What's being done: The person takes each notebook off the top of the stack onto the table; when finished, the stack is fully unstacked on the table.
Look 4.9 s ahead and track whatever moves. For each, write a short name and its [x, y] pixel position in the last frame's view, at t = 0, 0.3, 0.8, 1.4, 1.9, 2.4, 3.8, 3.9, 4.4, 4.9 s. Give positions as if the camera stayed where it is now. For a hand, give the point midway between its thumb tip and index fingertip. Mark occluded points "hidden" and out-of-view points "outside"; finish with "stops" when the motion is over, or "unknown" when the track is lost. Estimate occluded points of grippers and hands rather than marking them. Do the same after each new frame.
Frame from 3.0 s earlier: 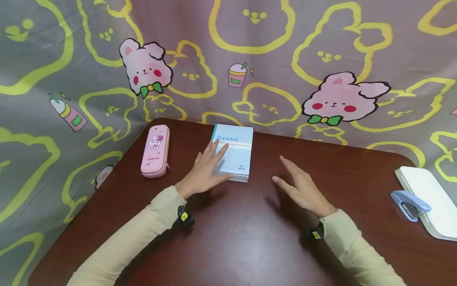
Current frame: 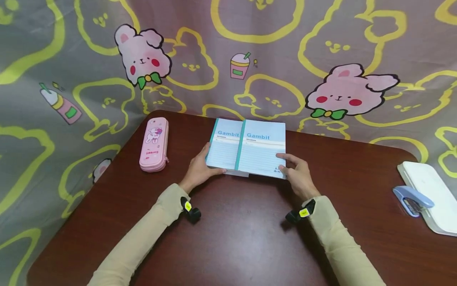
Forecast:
blue Gambit notebook: [262, 148] [272, 147] [283, 149] [287, 151] [281, 154] [276, 158] stops
right hand: [277, 161] [288, 162] [300, 164] [304, 165] [299, 167] [293, 169] [267, 151] [259, 149] [243, 153] [245, 155]

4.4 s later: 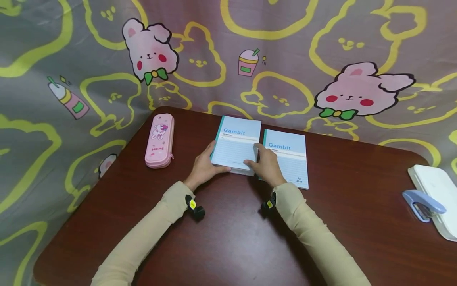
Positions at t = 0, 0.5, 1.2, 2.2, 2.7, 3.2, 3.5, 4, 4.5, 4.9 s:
blue Gambit notebook: [237, 143] [239, 143] [239, 143] [240, 143] [248, 143] [256, 142] [266, 142] [284, 144] [303, 149] [312, 151]
right hand: [249, 152] [252, 154] [253, 154] [256, 151] [263, 150] [273, 150] [285, 151] [304, 154] [322, 159] [332, 163]

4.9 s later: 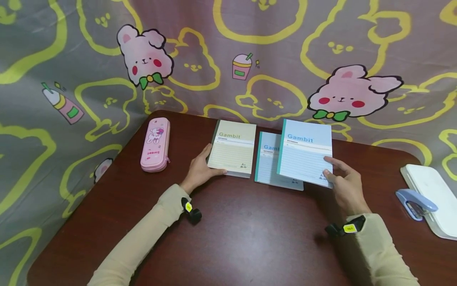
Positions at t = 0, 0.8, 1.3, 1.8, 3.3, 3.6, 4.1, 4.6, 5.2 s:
blue Gambit notebook: [306, 153] [319, 155] [331, 160] [335, 169] [332, 173] stops
beige Gambit notebook: [232, 146] [232, 146] [232, 146] [232, 146] [232, 146] [232, 146] [234, 145] [234, 145] [223, 142]
right hand: [325, 163] [337, 167] [350, 172] [354, 180] [241, 161] [241, 161] [241, 161] [242, 161] [245, 164]

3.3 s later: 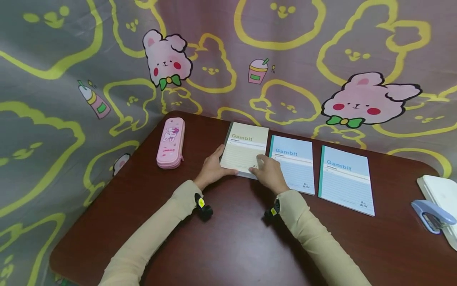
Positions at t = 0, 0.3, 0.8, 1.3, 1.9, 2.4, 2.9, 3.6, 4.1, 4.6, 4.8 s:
beige Gambit notebook: [245, 148] [245, 147] [247, 147] [247, 146] [237, 143] [214, 136] [202, 136] [203, 142] stops
left hand: [231, 157] [232, 153] [232, 148] [234, 148] [223, 145] [200, 141] [188, 140] [188, 142] [188, 153] [202, 144] [221, 143]

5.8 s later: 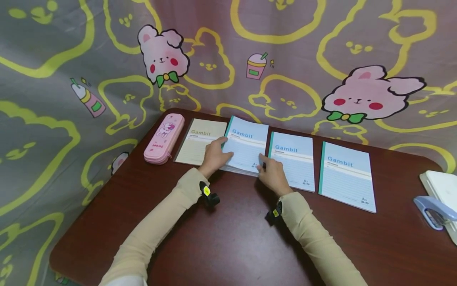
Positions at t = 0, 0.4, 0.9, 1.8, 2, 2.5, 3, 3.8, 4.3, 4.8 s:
blue Gambit notebook: [244, 144] [244, 145] [244, 144] [224, 144] [216, 148] [202, 162] [181, 196] [181, 202] stops
left hand: [229, 145] [230, 145] [229, 144] [207, 146] [197, 150] [181, 166] [158, 200] [160, 208] [160, 207] [192, 160]

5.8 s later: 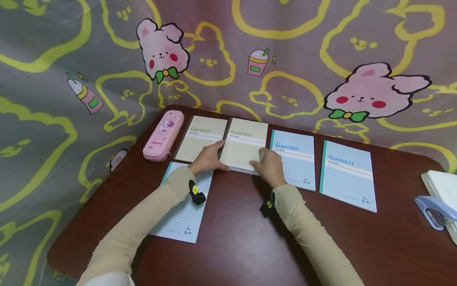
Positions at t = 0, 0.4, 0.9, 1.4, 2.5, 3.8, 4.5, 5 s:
beige Gambit notebook: [244, 144] [245, 144] [244, 143] [251, 140] [250, 187] [232, 214] stops
right hand: [254, 157] [258, 152] [259, 149] [268, 148] [274, 201] [250, 229] [255, 206] [259, 152]

